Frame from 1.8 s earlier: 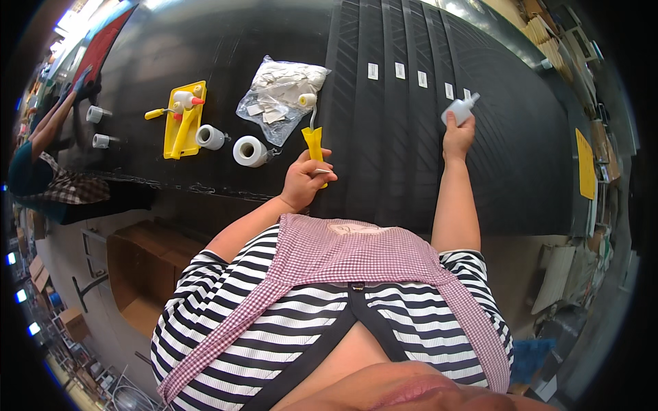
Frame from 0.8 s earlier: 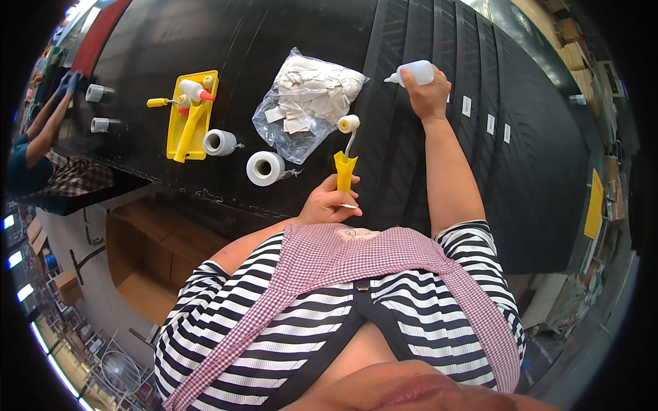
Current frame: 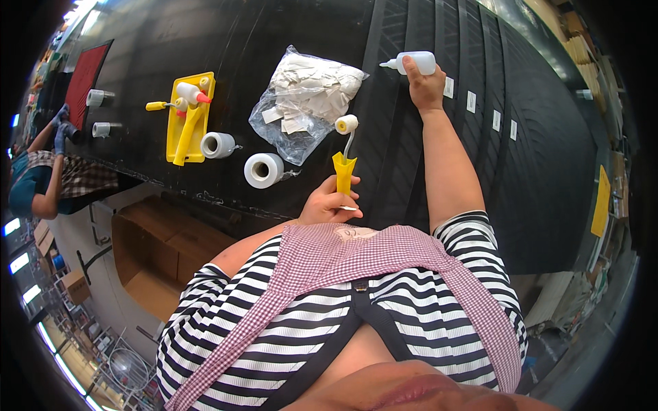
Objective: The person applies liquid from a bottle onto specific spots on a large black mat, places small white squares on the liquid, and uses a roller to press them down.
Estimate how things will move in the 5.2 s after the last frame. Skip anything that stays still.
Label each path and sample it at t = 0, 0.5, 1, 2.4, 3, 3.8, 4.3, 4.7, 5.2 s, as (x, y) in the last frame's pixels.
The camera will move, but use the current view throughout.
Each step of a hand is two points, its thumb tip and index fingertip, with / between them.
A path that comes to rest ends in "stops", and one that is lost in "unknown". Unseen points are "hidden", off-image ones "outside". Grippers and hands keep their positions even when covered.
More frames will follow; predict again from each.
translucent white squeeze bottle: (414, 64) (411, 72) (423, 67) (416, 75) (417, 63) (414, 68) (420, 71) (475, 114) (480, 135)
small roller with yellow handle: (343, 164) (343, 165) hidden (341, 165) (342, 166) (342, 165) (342, 165) (337, 162) (340, 151)
small stack of white labels: (347, 209) (347, 208) hidden (347, 208) (346, 209) (347, 208) (347, 208) (344, 205) (338, 186)
right hand: (406, 57)/(408, 60) (405, 66)/(405, 70) (414, 60)/(416, 63) (407, 70)/(409, 71) (410, 57)/(411, 61) (407, 62)/(407, 66) (416, 64)/(414, 67) (482, 114)/(470, 112) (487, 136)/(478, 132)

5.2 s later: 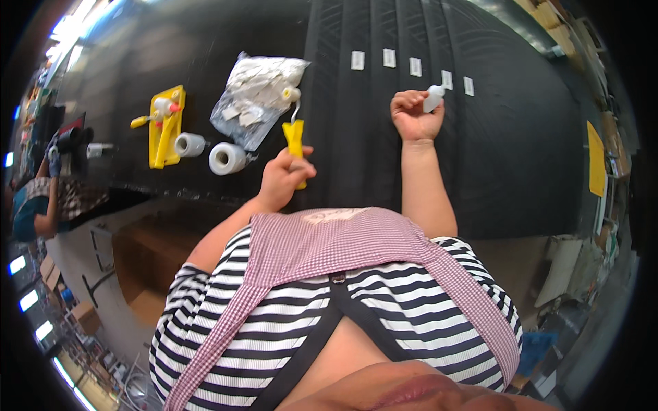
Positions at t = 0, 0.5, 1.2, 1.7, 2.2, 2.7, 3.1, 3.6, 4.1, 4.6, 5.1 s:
small roller with yellow handle: (294, 134) (308, 100) (302, 101) (304, 102) (300, 106) (301, 116) (301, 116) (300, 116) (300, 117) (301, 106) (326, 103)
small white square label: hidden hidden (334, 110) (317, 111) (333, 99) (328, 62) (328, 60) (328, 59) (325, 59) stops
small stack of white labels: (297, 166) (316, 130) (300, 129) (301, 120) (298, 130) (301, 153) (301, 154) (301, 155) (301, 154) (298, 138) (299, 134)
left hand: (313, 172)/(312, 169) (336, 139)/(328, 135) (327, 138)/(319, 134) (321, 115)/(324, 121) (318, 131)/(320, 131) (323, 154)/(321, 146) (323, 155)/(321, 147) (324, 156)/(321, 147) (324, 155)/(321, 148) (320, 138)/(322, 137) (293, 111)/(307, 113)
right hand: (443, 98)/(428, 94) (352, 129)/(344, 128) (348, 101)/(346, 104) (337, 124)/(329, 114) (339, 93)/(338, 91) (333, 55)/(338, 55) (334, 53)/(338, 54) (333, 53)/(337, 55) (331, 53)/(334, 51) (333, 127)/(340, 112) (320, 142)/(332, 102)

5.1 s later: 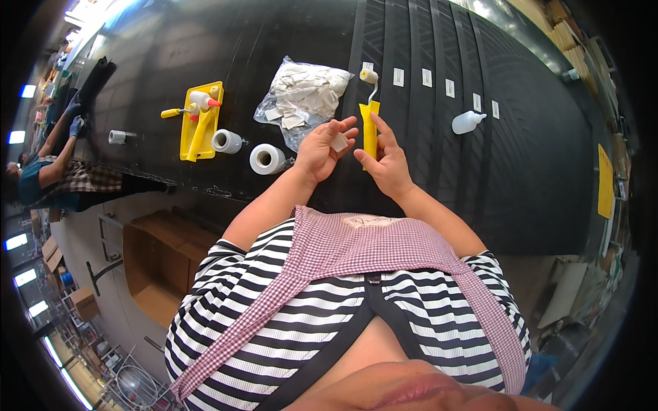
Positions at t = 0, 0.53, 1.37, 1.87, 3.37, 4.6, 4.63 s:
small roller with yellow handle: (369, 115) (371, 102) (384, 79) (374, 90) (371, 116) (368, 165) (366, 165)
small stack of white labels: (339, 143) (337, 155) (339, 156) hidden (340, 155) (367, 182) (367, 183)
left hand: (337, 120)/(348, 123) (341, 147)/(345, 138) (345, 150)/(348, 141) unknown
right hand: (361, 152)/(375, 115) (364, 126)/(370, 99) (378, 104)/(385, 78) (373, 115)/(374, 89) (368, 144)/(375, 114) (365, 202)/(379, 177) (364, 204)/(376, 178)

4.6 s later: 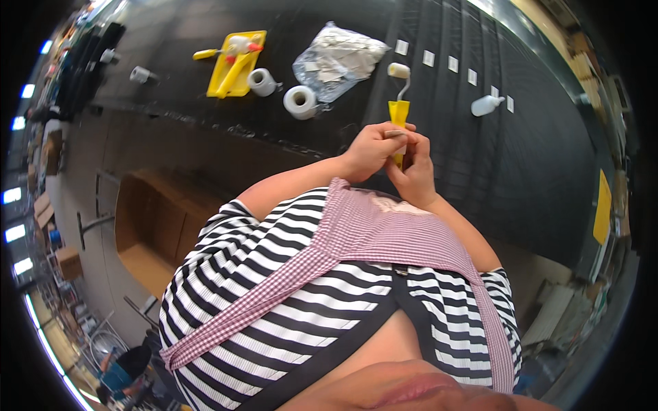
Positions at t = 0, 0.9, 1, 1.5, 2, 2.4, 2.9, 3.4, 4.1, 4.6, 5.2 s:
translucent white squeeze bottle: (485, 106) (485, 106) (485, 106) (485, 106) (485, 106) (485, 106) (390, 106) (297, 128) stops
small roller with yellow handle: (399, 113) (371, 121) (360, 121) (342, 105) (339, 117) stops
small white square label: (401, 47) (401, 47) (401, 47) (401, 47) (401, 47) (401, 47) (401, 47) (401, 47) (401, 47) (416, 41) (433, 55)
stack of large black mats: (485, 132) (485, 132) (485, 132) (485, 132) (485, 132) (485, 132) (485, 132) (485, 132) (485, 132) (503, 156) (506, 154)
left hand: (408, 136)/(416, 140) (323, 75)/(320, 62) (310, 67)/(311, 52) (317, 73)/(322, 70) (364, 173)/(365, 167) (381, 163)/(377, 148) (355, 208)/(346, 196) (341, 190)/(335, 180) (383, 212)/(384, 177) (447, 159)/(442, 152) (447, 162)/(438, 135)
right hand: (387, 158)/(402, 133) (366, 166)/(364, 130) (355, 164)/(354, 134) (328, 137)/(340, 122) (449, 163)/(453, 148) (471, 120)/(486, 115) (380, 111)/(383, 100) (302, 138)/(305, 121) (521, 250)/(516, 251) (523, 237)/(508, 236) (549, 242)/(540, 229)

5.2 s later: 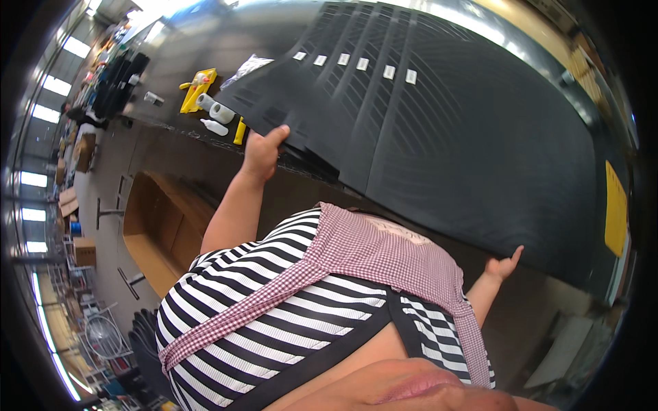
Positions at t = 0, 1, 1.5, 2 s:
small white square label: (299, 55) (225, 16) (203, 8) hidden
stack of large black mats: (427, 134) (356, 26) (301, 7) (301, 7)
left hand: (287, 128)/(285, 110) (235, 10)/(234, 6) (159, 16)/(150, 18) (140, 99)/(141, 95)
right hand: (523, 245)/(513, 233) (450, 98)/(445, 100) (293, 37)/(288, 44) (327, 103)/(327, 102)

